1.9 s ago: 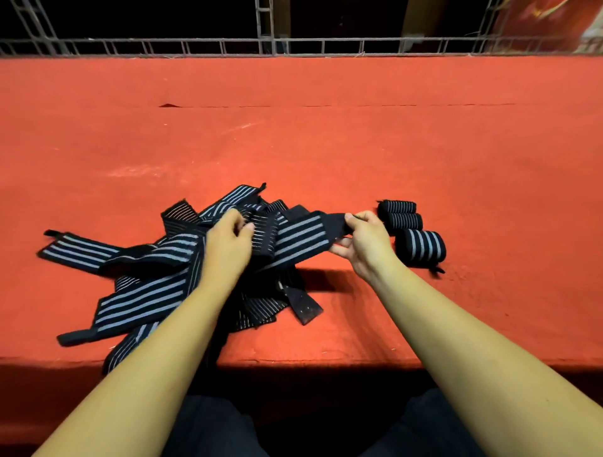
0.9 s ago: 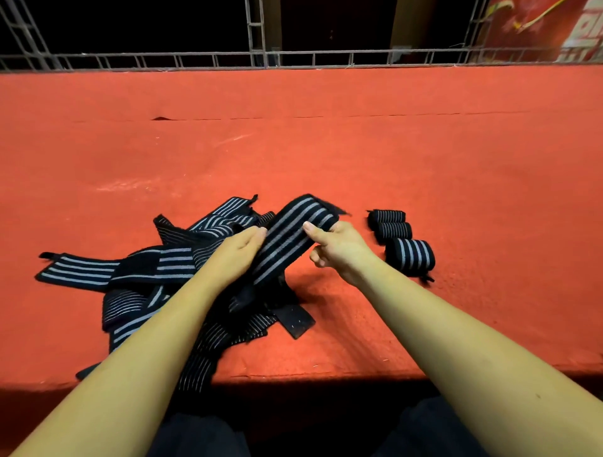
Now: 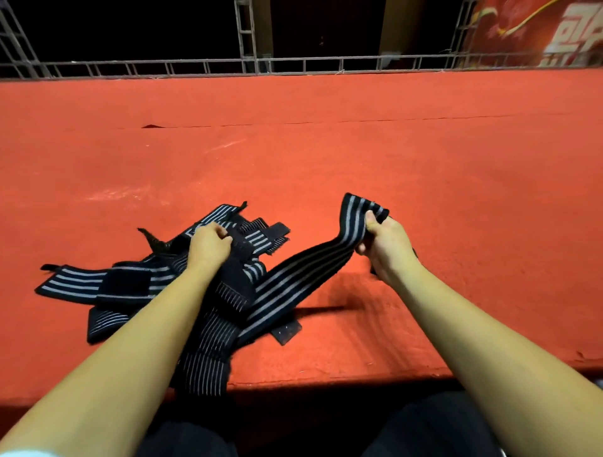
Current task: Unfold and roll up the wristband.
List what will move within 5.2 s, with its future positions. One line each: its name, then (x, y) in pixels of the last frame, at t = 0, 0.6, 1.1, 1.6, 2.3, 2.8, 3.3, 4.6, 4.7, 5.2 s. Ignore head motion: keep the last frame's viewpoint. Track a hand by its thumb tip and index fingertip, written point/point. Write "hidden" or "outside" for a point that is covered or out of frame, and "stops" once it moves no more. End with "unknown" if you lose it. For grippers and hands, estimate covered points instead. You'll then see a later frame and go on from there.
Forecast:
black wrist wrap with grey stripes: (306, 269) (344, 204) (372, 268) (371, 272) (345, 254) (335, 257) (346, 270) (375, 309) stops
black wrist wrap with grey stripes: hidden hidden hidden hidden (265, 284) (265, 284) (265, 284) (278, 285) (284, 259) (334, 211)
left hand: (227, 235)/(222, 235) (338, 196)/(342, 191) (344, 202)/(342, 215) (358, 255)/(359, 246) (333, 287)/(335, 286) (328, 287)/(317, 299) (328, 285)/(310, 300) (268, 295)/(265, 270) (269, 292)/(259, 261) (265, 277)/(266, 236)
right hand: (366, 214)/(362, 223) (403, 124)/(398, 123) (363, 213)/(367, 215) (362, 199)/(362, 199) (343, 175)/(340, 176) (322, 217)/(331, 213) (340, 294)/(350, 308) (283, 289)/(282, 285) (301, 260)/(297, 254) (363, 211)/(350, 202)

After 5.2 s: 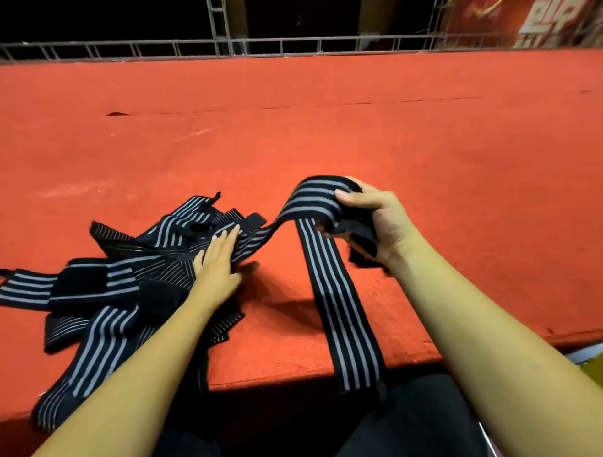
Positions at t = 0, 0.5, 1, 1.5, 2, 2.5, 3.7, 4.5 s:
black wrist wrap with grey stripes: (303, 200) (307, 193) (311, 271) (319, 276) (324, 275) (311, 290) (309, 266) (285, 299)
left hand: (239, 271)/(238, 228) (251, 195)/(276, 168) (301, 308)/(301, 302) (307, 302)/(317, 299) (300, 315)/(301, 309) (264, 221)/(269, 235) (310, 266)/(291, 238) (282, 283)/(272, 259)
right hand: (332, 199)/(318, 190) (364, 156)/(375, 145) (331, 181)/(329, 184) (342, 168)/(341, 176) (333, 170)/(331, 179) (283, 211)/(292, 218) (302, 166)/(292, 164) (284, 199)/(289, 199)

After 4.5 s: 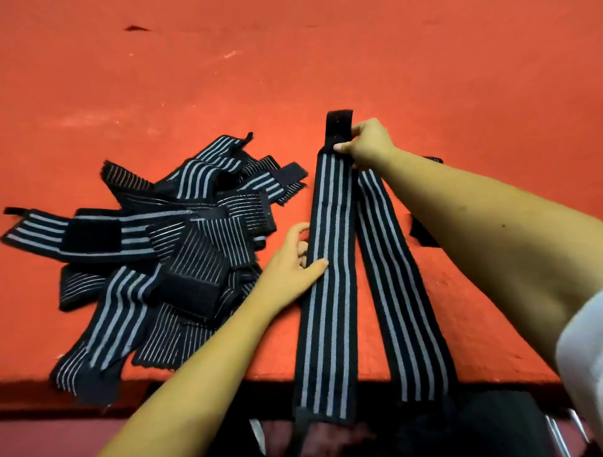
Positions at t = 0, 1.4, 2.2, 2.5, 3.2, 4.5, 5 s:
black wrist wrap with grey stripes: (269, 184) (263, 150) (286, 221) (301, 231) (541, 275) (264, 309) (330, 346)
left hand: (330, 261)/(318, 227) (238, 228)/(223, 183) (260, 210)/(269, 184) (261, 285)/(237, 238) (305, 222)/(292, 195) (260, 278)/(274, 263) (332, 229)/(337, 212)
right hand: (335, 148)/(340, 148) (280, 127)/(292, 121) (287, 203)/(314, 184) (308, 203)/(315, 212) (429, 133)/(422, 144) (385, 180)/(373, 185) (342, 118)/(328, 112)

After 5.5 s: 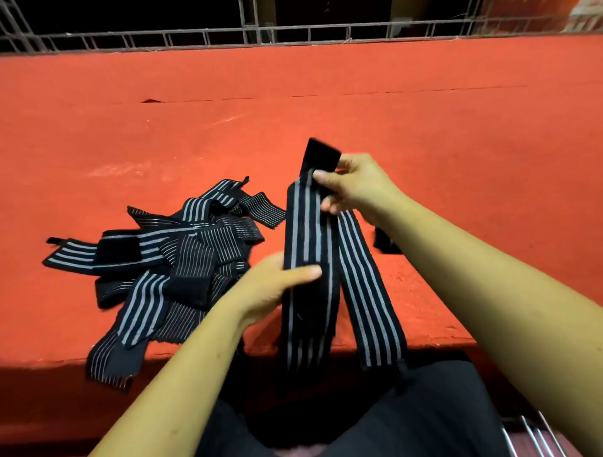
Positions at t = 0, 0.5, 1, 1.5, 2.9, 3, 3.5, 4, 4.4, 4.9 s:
black wrist wrap with grey stripes: (366, 283) (366, 283) (366, 283) (366, 283) (366, 283) (366, 283) (366, 283) (366, 283) (365, 279) (371, 267)
black wrist wrap with grey stripes: (311, 259) (319, 235) (326, 233) (365, 254) (358, 267) (360, 272) (357, 258) (370, 268) (374, 268) (372, 253)
left hand: (318, 274)/(324, 259) (300, 289)/(312, 289) (327, 293)/(334, 283) (375, 327)/(368, 323) (363, 280)/(357, 260) (363, 279)/(358, 260) (363, 276)/(359, 258) (329, 211)/(337, 217) (341, 195)/(335, 218) (352, 196)/(361, 188)
right hand: (317, 176)/(312, 173) (362, 145)/(358, 141) (359, 148)/(353, 146) (377, 156)/(373, 155) (335, 184)/(338, 188) (335, 193)/(339, 196) (343, 167)/(356, 172) (378, 220)/(373, 213) (374, 232)/(368, 224) (377, 204)/(381, 191)

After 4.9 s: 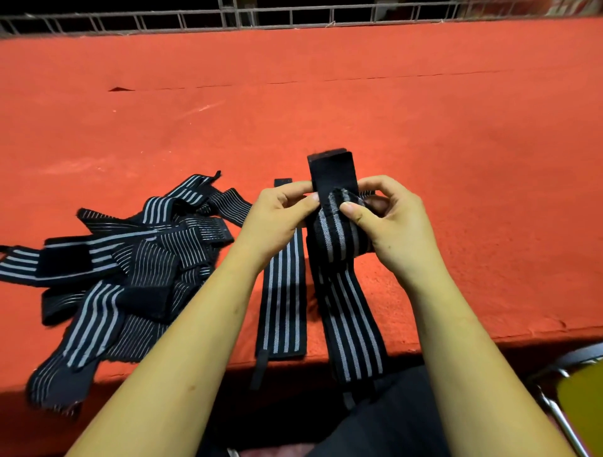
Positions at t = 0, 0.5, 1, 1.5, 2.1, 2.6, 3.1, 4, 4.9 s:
black wrist wrap with grey stripes: (339, 273) (339, 265) (338, 270) (341, 266) (343, 263) (349, 250) (345, 251) (353, 247) (344, 255)
black wrist wrap with grey stripes: (339, 259) (337, 256) (337, 261) (341, 261) (343, 258) (349, 250) (345, 251) (353, 251) (344, 261)
left hand: (316, 196)/(327, 186) (326, 181)/(313, 207) (327, 187)/(327, 204) (316, 209)/(333, 214) (333, 223)/(338, 211) (350, 227)/(352, 214) (335, 216)/(346, 208) (340, 228)/(337, 193) (333, 230)/(322, 200)
right hand: (342, 206)/(347, 191) (333, 211)/(340, 215) (337, 203)/(336, 209) (356, 222)/(340, 203) (342, 217)/(338, 219) (358, 209)/(359, 192) (345, 228)/(343, 205) (353, 224)/(362, 191) (362, 213)/(360, 191)

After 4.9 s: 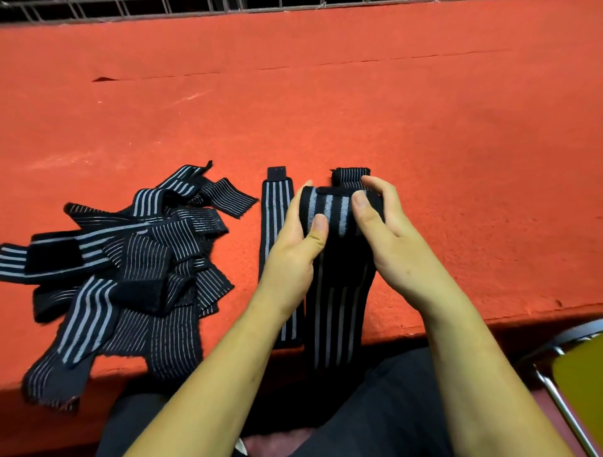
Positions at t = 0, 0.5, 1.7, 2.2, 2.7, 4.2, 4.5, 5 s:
black wrist wrap with grey stripes: (339, 240) (350, 240) (345, 239) (334, 249) (340, 240) (378, 252) (394, 250) (394, 250)
black wrist wrap with grey stripes: (339, 247) (350, 245) (344, 244) (333, 253) (340, 245) (378, 252) (394, 250) (394, 250)
left hand: (327, 215)/(316, 185) (344, 237)/(339, 214) (334, 244)/(328, 198) (330, 232)/(322, 219) (329, 257)/(329, 236) (354, 254)/(347, 235) (234, 255)/(243, 252) (188, 304)/(176, 270)
right hand: (356, 196)/(354, 174) (358, 238)/(360, 202) (351, 241)/(361, 203) (343, 226)/(345, 200) (344, 250)/(355, 212) (395, 238)/(408, 238) (312, 228)/(324, 212) (205, 284)/(227, 274)

